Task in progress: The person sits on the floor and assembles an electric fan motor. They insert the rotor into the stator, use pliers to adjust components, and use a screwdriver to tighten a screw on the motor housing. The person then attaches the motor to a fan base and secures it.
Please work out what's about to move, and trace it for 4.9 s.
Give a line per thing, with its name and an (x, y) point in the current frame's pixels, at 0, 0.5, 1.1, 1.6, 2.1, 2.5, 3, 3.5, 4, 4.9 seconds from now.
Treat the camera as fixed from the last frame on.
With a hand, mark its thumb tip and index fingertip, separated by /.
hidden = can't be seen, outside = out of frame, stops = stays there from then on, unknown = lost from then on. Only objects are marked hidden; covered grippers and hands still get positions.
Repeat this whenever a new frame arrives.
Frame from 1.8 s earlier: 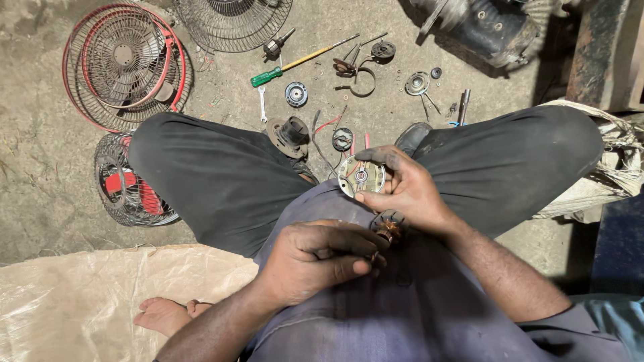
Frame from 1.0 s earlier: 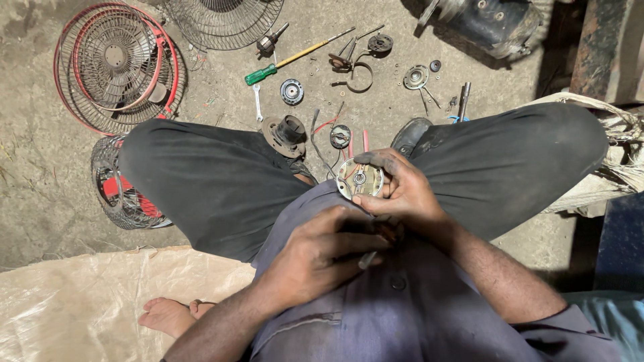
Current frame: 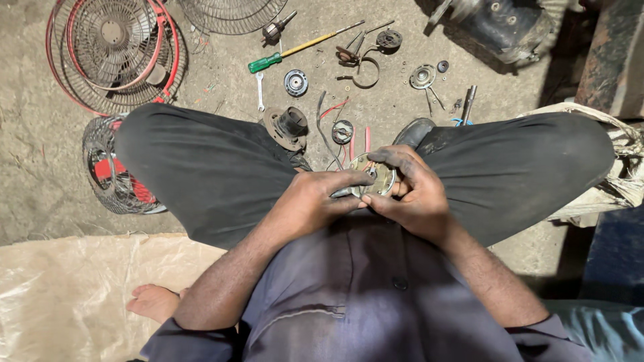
copper-wound motor rotor: (340, 191) (342, 191) (344, 194) (344, 194) (333, 189) (348, 190) (350, 191) (351, 192) (353, 194) (311, 185)
round motor end cap with wires: (373, 175) (372, 174) (372, 175) (371, 176) (367, 184) (368, 186) (370, 190) stops
left hand: (361, 205)/(368, 176) (365, 206)/(369, 180) (366, 206)/(369, 181) (366, 206)/(369, 181) (356, 186)/(344, 161) (360, 190)/(350, 156) (364, 192)/(349, 159) (360, 190)/(352, 161) (359, 188)/(356, 165) (326, 185)/(322, 164)
right hand: (371, 200)/(371, 158) (375, 189)/(372, 155) (375, 192)/(371, 157) (372, 198)/(369, 155) (365, 205)/(366, 168) (366, 209)/(368, 161) (370, 206)/(368, 177) stops

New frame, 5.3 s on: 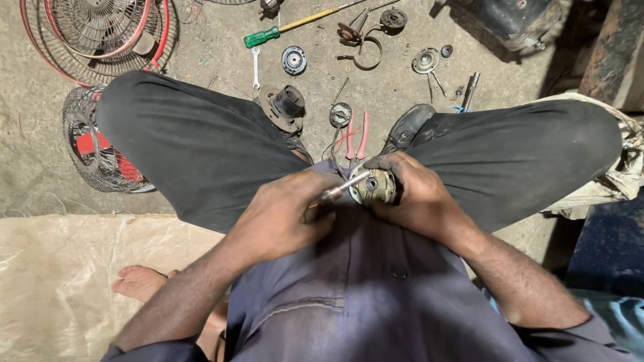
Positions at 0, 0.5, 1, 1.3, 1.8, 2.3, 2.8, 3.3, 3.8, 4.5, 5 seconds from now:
copper-wound motor rotor: (320, 201) (343, 196) (365, 189) (356, 191) (360, 184) (366, 183) (358, 167) (383, 187) (366, 201) stops
round motor end cap with wires: (373, 185) (376, 188) (378, 188) (378, 187) (380, 180) (383, 181) (382, 161) (397, 170) (390, 186) stops
left hand: (329, 221)/(337, 182) (340, 219)/(343, 191) (354, 211)/(357, 193) (367, 219)/(346, 180) (361, 204)/(354, 163) (357, 204)/(366, 167) (339, 185)/(360, 153) (363, 171)/(372, 151) (362, 184)/(377, 170) stops
right hand: (371, 204)/(368, 166) (374, 210)/(369, 169) (380, 206)/(371, 164) (379, 204)/(378, 160) (378, 206)/(380, 163) (378, 203)/(380, 156) (377, 197)/(387, 132) (395, 201)/(393, 146) (394, 209)/(386, 156) (389, 206)/(377, 158) (390, 205)/(376, 159)

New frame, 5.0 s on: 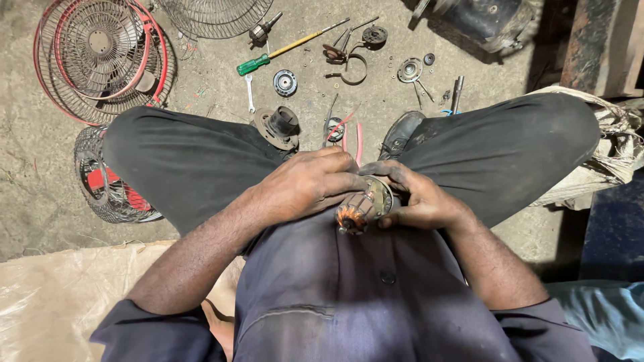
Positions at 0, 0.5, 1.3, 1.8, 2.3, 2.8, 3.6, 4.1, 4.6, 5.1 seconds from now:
copper-wound motor rotor: (355, 211) (369, 149) (359, 149) (355, 147) (357, 145) (361, 147) (352, 153) (356, 170) (362, 175) (359, 174)
round motor end cap with wires: (377, 196) (379, 168) (375, 167) (375, 165) (376, 163) (377, 167) (378, 162) (382, 171) stops
left hand: (347, 200)/(363, 183) (350, 176)/(346, 162) (353, 191)/(355, 173) (342, 193)/(352, 175) (343, 192)/(349, 177) (354, 181)/(353, 169) (337, 183)/(336, 135) (350, 176)/(346, 176) (340, 191)/(359, 159) (361, 187)/(358, 150)
right hand: (384, 216)/(367, 172) (397, 178)/(371, 140) (382, 180)/(373, 137) (378, 178)/(371, 139) (380, 179)/(372, 138) (385, 179)/(371, 141) (373, 185)/(382, 135) (377, 203)/(388, 145) (386, 187)/(383, 147) (385, 189)/(382, 147)

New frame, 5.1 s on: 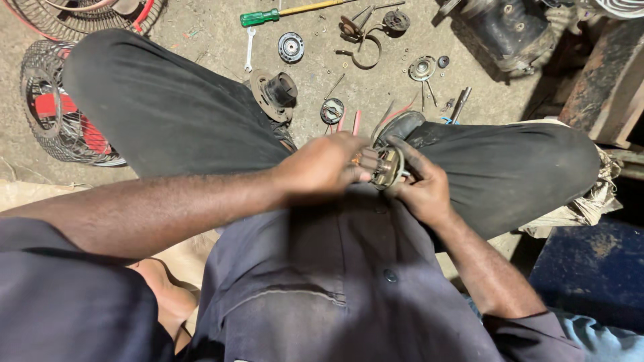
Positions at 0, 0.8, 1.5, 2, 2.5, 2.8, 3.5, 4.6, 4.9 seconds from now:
copper-wound motor rotor: (366, 163) (361, 165) (383, 188) (382, 183) (394, 168) (385, 166) (337, 115) (316, 95) (312, 97)
round motor end cap with wires: (388, 168) (386, 170) (403, 197) (401, 192) (416, 170) (409, 168) (355, 107) (321, 63) (319, 64)
left hand: (370, 176)/(376, 138) (373, 192)/(355, 185) (372, 201)/(384, 167) (388, 201)/(380, 189) (395, 185)/(412, 120) (394, 202)/(417, 118) (368, 130)/(362, 91) (305, 58)/(334, 43) (299, 59)/(332, 41)
right hand: (386, 183)/(393, 141) (382, 186)/(396, 147) (398, 223)/(412, 161) (395, 221)/(407, 159) (415, 193)/(416, 145) (408, 196)/(415, 144) outside (346, 157)/(339, 149) (361, 171)/(349, 152)

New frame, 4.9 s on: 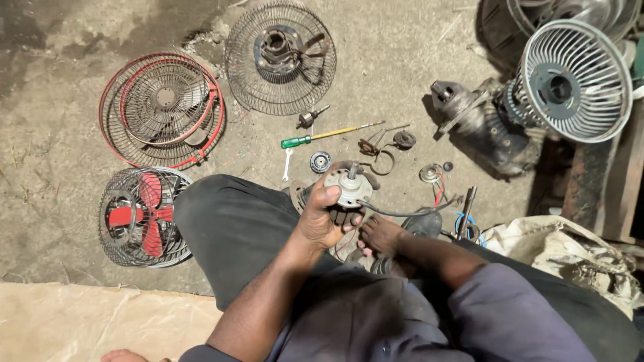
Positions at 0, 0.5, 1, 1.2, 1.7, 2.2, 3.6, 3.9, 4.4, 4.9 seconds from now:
round motor end cap with wires: (348, 188) (360, 200) (368, 210) (370, 205) (370, 210) (376, 224) (382, 222) (377, 224) (379, 220) (381, 227)
pink-handled pliers: hidden (515, 211) (408, 259) (411, 261) (403, 255) (402, 267) (411, 268) (411, 268) (452, 269) (445, 250)
left hand: (334, 189)/(357, 167) (358, 216)/(366, 176) (373, 229)/(374, 182) (369, 226)/(370, 181) (374, 232)/(378, 186) (372, 240)/(387, 195) (381, 235)/(392, 202) (381, 238)/(389, 202) (378, 239)/(388, 199) (378, 244)/(391, 203)
right hand: (377, 256)/(365, 237) (535, 230)/(518, 205) (451, 273)/(427, 237) (455, 272)/(435, 233) (452, 271)/(436, 233) (456, 275)/(449, 231) (465, 284)/(455, 235) (463, 283)/(461, 235) (504, 278)/(483, 226) (491, 260)/(470, 229)

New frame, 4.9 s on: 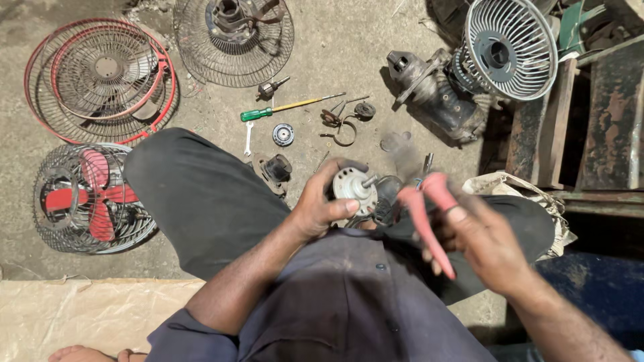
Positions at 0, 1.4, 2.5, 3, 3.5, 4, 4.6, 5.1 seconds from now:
copper-wound motor rotor: hidden (340, 206) (369, 201) (368, 209) (370, 204) (367, 202) (357, 199) (370, 171)
round motor end cap with wires: (355, 191) (367, 202) (389, 206) (390, 212) (394, 209) (390, 207) (381, 202) (396, 176)
pink-handled pliers: (421, 189) hidden hidden hidden hidden hidden hidden (390, 206)
left hand: (355, 205)/(363, 170) (363, 174)/(359, 199) (364, 220)/(371, 178) (361, 229)/(375, 193) (380, 213)/(366, 186) (363, 211)/(351, 176) (363, 185)/(357, 193) (376, 153)/(371, 170)
right hand: (454, 210)/(434, 188) (367, 222)/(361, 172) (388, 229)/(396, 182) (379, 237)/(391, 187) (387, 234)/(397, 185) (382, 232)/(397, 184) (387, 222)/(386, 179) (404, 185)/(409, 169)

